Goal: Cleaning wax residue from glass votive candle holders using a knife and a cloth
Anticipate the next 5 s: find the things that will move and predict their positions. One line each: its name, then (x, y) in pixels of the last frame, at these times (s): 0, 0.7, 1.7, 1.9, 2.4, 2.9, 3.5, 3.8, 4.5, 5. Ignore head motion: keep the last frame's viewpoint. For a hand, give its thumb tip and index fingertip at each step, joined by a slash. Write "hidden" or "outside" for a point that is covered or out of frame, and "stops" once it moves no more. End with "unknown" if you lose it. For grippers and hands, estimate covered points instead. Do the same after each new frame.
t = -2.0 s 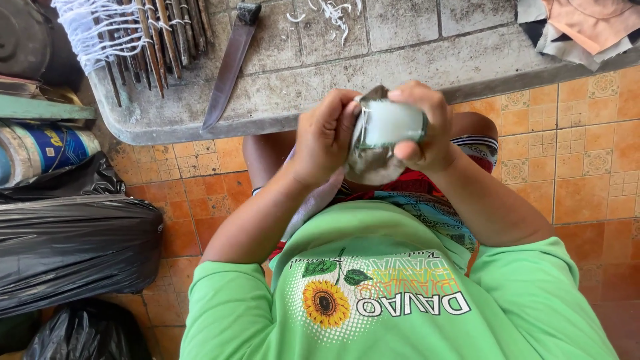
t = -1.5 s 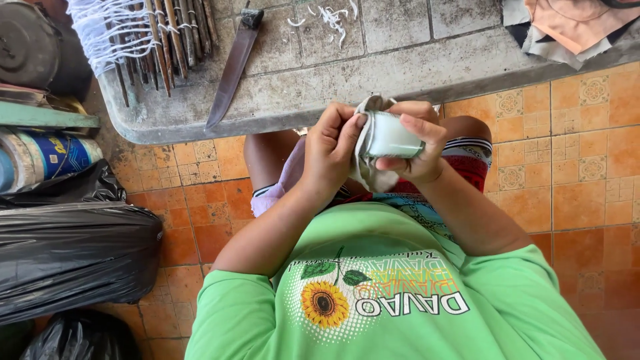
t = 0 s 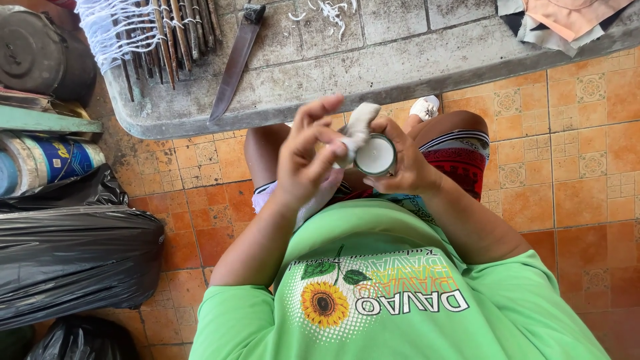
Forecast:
glass votive with white candle: (376, 156) (372, 188) (380, 175) (377, 175) (381, 149) (380, 163) (380, 137) (393, 130) (392, 162) (285, 77)
grey-brown wiping cloth: (356, 130) (368, 177) (388, 174) (381, 167) (330, 149) (360, 156) (362, 154) (324, 138) (338, 122) (303, 113)
knife with stubby black handle: (236, 62) (236, 62) (236, 62) (236, 62) (236, 62) (236, 62) (236, 62) (236, 62) (236, 62) (237, 40)
left hand: (343, 145)/(343, 147) (384, 176)/(377, 171) (397, 169)/(393, 160) (392, 165)/(380, 152) (327, 114)/(316, 109) (375, 150)/(373, 144) (368, 127)/(357, 127) (309, 106)/(305, 102) (330, 96)/(331, 89) (230, 53)/(219, 49)
right hand: (363, 187)/(363, 141) (367, 214)/(373, 185) (366, 209)/(355, 177) (362, 200)/(363, 175) (372, 174)/(365, 127) (365, 185)/(363, 151) (365, 145)/(376, 114) (377, 152)/(382, 115) (378, 196)/(371, 150) (271, 109)/(272, 62)

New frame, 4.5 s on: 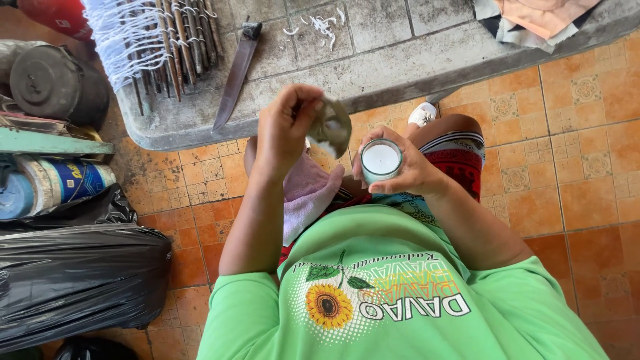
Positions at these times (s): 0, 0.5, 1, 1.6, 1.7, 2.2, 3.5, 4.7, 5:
glass votive with white candle: (381, 161) (280, 88) (287, 69) (280, 78) (279, 77) (279, 78) (281, 78) (287, 78) (296, 83)
grey-brown wiping cloth: (330, 127) (303, 123) stops
knife with stubby black handle: (237, 74) (235, 59) (223, 52) (185, 154) (177, 150) (227, 136) (202, 100) (246, 95) (263, 91)
left hand: (321, 103)/(321, 96) (230, 70)/(220, 67) (221, 86)/(214, 88) (220, 121)/(205, 113) (190, 121)/(192, 109) (250, 94)/(250, 86) (247, 78)/(249, 75) (281, 70)/(277, 72) (293, 92)/(288, 77)
right hand: (370, 193)/(361, 151) (268, 117)/(267, 75) (276, 97)/(273, 50) (270, 104)/(272, 57) (268, 104)/(270, 57) (265, 104)/(272, 55) (290, 102)/(266, 60) stops

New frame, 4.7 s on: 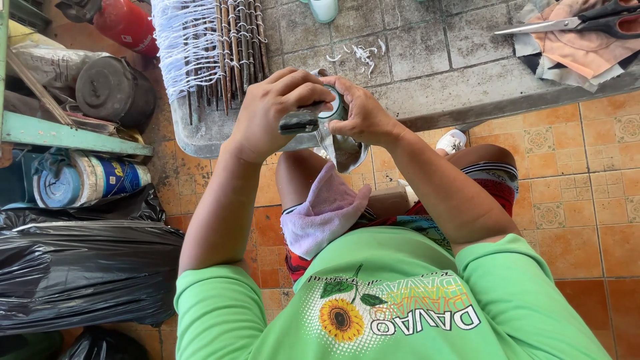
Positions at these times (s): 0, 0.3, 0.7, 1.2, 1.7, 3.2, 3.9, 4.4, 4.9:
glass votive with white candle: (332, 104) (340, 109) (335, 109) (329, 110) (331, 111) (327, 102) (328, 100) (356, 126) (411, 179)
knife with stubby black handle: (303, 120) (316, 116) (328, 110) (343, 91) (350, 84) (291, 142) (261, 181) (221, 154) (286, 86)
left hand: (334, 99)/(330, 101) (341, 119)/(338, 105) (321, 90)/(334, 97) (330, 90)/(326, 89) (343, 86)/(328, 92) (311, 112)/(311, 106) (291, 156)/(298, 158) (238, 150)/(247, 141) (283, 108)/(274, 91)
right hand: (328, 126)/(314, 83) (332, 124)/(315, 86) (326, 128)/(317, 83) (319, 126)/(320, 98) (311, 129)/(327, 76) (311, 126)/(325, 86) (316, 124)/(324, 84) (329, 151)/(344, 100) (386, 197)/(406, 149)

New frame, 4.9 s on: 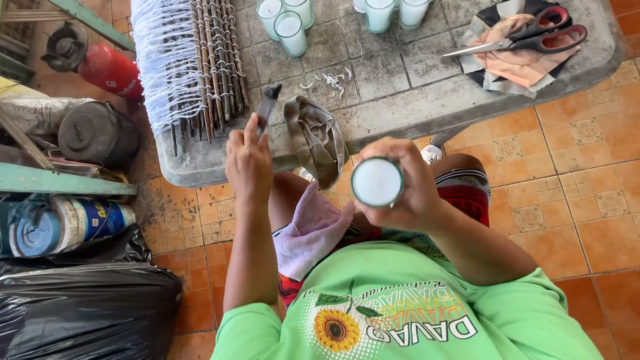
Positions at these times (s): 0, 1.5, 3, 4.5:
glass votive with white candle: (378, 183) (356, 152) (308, 152) (309, 156)
knife with stubby black handle: (263, 115) (216, 135) (237, 183) (238, 172)
left hand: (262, 135)/(253, 120) (234, 145)/(240, 147) (251, 170)/(256, 165) (248, 165)/(256, 164)
right hand: (359, 202)/(370, 156) (337, 175)/(342, 141) (317, 166)/(301, 147) (322, 164)/(304, 153)

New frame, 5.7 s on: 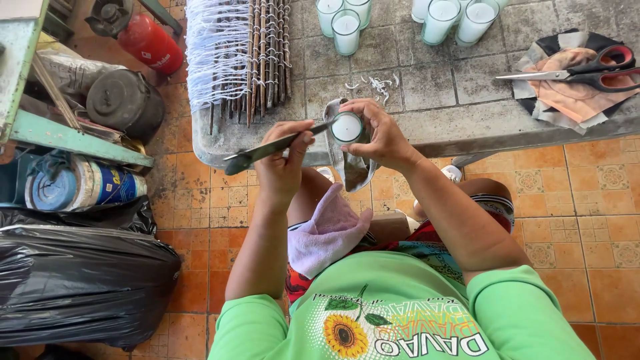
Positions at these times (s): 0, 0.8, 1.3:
glass votive with white candle: (348, 128) (390, 118) (443, 185)
grey-brown wiping cloth: (349, 160) (349, 160) (394, 181)
knife with stubby black handle: (275, 146) (300, 106) (298, 131)
left hand: (308, 131)/(309, 122) (303, 123)/(294, 113) (374, 157)/(369, 163)
right hand: (339, 150)/(343, 113) (388, 128)/(386, 93) (452, 205)/(438, 174)

